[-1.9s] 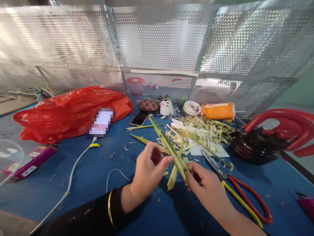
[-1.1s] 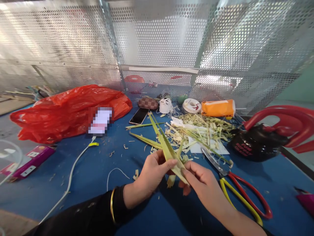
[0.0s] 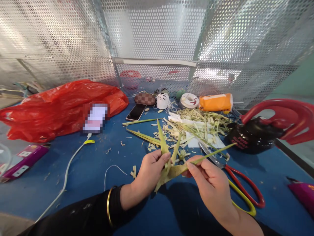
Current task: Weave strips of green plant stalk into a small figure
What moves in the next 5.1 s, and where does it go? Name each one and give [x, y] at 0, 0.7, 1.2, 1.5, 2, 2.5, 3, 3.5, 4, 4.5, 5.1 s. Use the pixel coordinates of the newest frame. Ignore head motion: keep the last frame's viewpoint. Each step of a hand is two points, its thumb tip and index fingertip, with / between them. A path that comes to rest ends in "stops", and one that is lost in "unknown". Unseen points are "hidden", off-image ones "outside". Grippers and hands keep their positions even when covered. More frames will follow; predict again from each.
scissors with red and yellow handles: [224, 169] [224, 169] [224, 169] [224, 169] [224, 169] [233, 176] [221, 168] [243, 184] [219, 172] [228, 177] [196, 191]
long green plant stalk strip: [191, 164] [210, 173] [228, 152] [205, 153] [194, 170] [175, 163] [161, 156] [161, 155] [171, 155] [176, 163] [162, 148]
tapered pale green leaf piece: [163, 147] [151, 142] [130, 128] [141, 129] stops
left hand: [171, 151]/[169, 164] [157, 140]/[158, 148] [135, 125]/[136, 131] [136, 121]/[125, 111] [191, 173]/[191, 179] [184, 158]/[174, 162] [171, 153]/[166, 154] [163, 149]/[158, 160] [158, 150]/[159, 170] [168, 160]/[171, 165] [157, 151]/[161, 154]
right hand: [188, 164]/[187, 170] [199, 174]/[193, 177] [228, 150]/[222, 153] [211, 146]/[207, 152] [195, 157]/[196, 163] [231, 176]/[228, 168] [235, 184]/[224, 161] [225, 185]/[222, 163] [196, 168]/[203, 152] [205, 171]/[208, 150] [191, 196]/[188, 167]

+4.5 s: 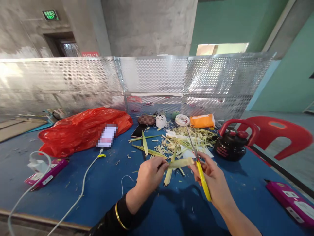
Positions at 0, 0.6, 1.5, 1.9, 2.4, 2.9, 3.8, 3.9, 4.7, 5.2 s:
scissors with red and yellow handles: [198, 163] [184, 178] [185, 180] [185, 179] [185, 180] [184, 179] [196, 158] stops
long green plant stalk strip: [172, 165] [161, 153] [165, 158] [164, 158] [162, 160] [164, 162] [165, 144] [167, 145] [177, 151] [180, 148]
left hand: [166, 163]/[169, 168] [158, 155]/[161, 158] [162, 159]/[164, 164] [162, 156]/[163, 163] [163, 157]/[164, 162] [167, 161]/[167, 167] [169, 143]/[167, 144] [170, 143]/[168, 144] [176, 149]/[175, 155] [175, 152]/[176, 157]
right hand: [190, 166]/[194, 154] [184, 188]/[183, 170] [181, 189]/[179, 174] [180, 187]/[178, 175] [181, 186]/[180, 173] [178, 191]/[178, 174] [199, 161]/[197, 156] [200, 163]/[198, 157] [178, 147]/[181, 152] [186, 140]/[189, 145]

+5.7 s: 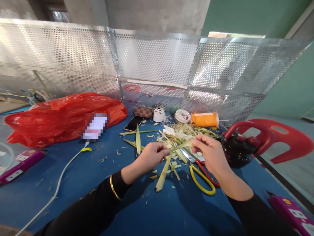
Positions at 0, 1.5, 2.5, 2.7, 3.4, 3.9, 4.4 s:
scissors with red and yellow handles: [194, 163] [194, 163] [194, 163] [193, 163] [201, 161] [193, 168] [206, 155]
long green plant stalk strip: [179, 147] [172, 159] [168, 160] [165, 154] [160, 153] [167, 166] [158, 154]
left hand: [168, 152]/[167, 156] [173, 153]/[172, 160] [175, 153]/[171, 160] [169, 149]/[167, 154] [165, 145]/[165, 150] [175, 158]/[173, 163] [166, 144]/[165, 147]
right hand: [190, 140]/[193, 144] [172, 153]/[176, 155] [195, 153]/[200, 155] [207, 176]/[198, 160] [199, 168]/[194, 154] [189, 175]/[186, 164] [205, 158]/[206, 150]

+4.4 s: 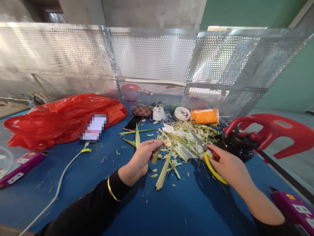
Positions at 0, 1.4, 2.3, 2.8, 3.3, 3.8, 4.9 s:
scissors with red and yellow handles: [206, 152] [200, 156] stops
long green plant stalk strip: [158, 153] [181, 185] [179, 181] [179, 177] [188, 180] [200, 171] [187, 180]
left hand: [165, 142]/[165, 145] [180, 170]/[175, 185] [182, 172]/[180, 182] [186, 176]/[184, 189] [184, 181]/[185, 192] [183, 178]/[183, 187] [188, 185]/[184, 194]
right hand: [206, 156]/[206, 147] [183, 192]/[185, 191] [188, 188]/[184, 196] [186, 190]/[184, 183] [185, 177]/[193, 189] [198, 170]/[198, 174] [186, 173]/[191, 182]

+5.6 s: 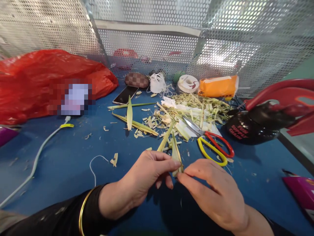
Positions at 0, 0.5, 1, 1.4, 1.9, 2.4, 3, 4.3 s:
long green plant stalk strip: [176, 159] [179, 156] [186, 160] [185, 158] [181, 161] [180, 159] [181, 160] [182, 157]
left hand: [184, 161]/[177, 175] [185, 165]/[184, 176] [190, 173]/[188, 179] [190, 166]/[190, 180] [185, 166]/[175, 180] [182, 164]/[175, 181] [187, 166]/[183, 181] [185, 170]/[185, 182]
right hand: [187, 179]/[177, 181] [185, 167]/[185, 175] [186, 165]/[192, 163] [185, 167]/[198, 169] [194, 178]/[185, 182] [196, 179]/[181, 177] [192, 174]/[184, 177] [202, 171]/[188, 174]

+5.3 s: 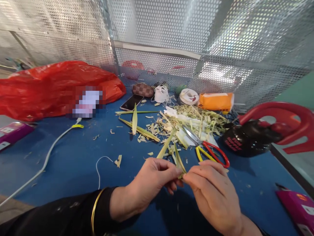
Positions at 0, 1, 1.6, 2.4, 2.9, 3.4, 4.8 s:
long green plant stalk strip: [180, 165] [186, 166] [186, 163] [179, 159] [182, 161] stops
left hand: [186, 170]/[181, 183] [183, 178]/[187, 183] [187, 171]/[185, 179] [180, 166]/[178, 178] [185, 171]/[185, 182] [184, 172]/[181, 182] [181, 167]/[179, 178]
right hand: [192, 174]/[184, 178] [184, 170]/[186, 173] [186, 168]/[189, 178] [193, 170]/[190, 170] [194, 172]/[184, 173] [188, 171]/[181, 174] [188, 171]/[186, 173]

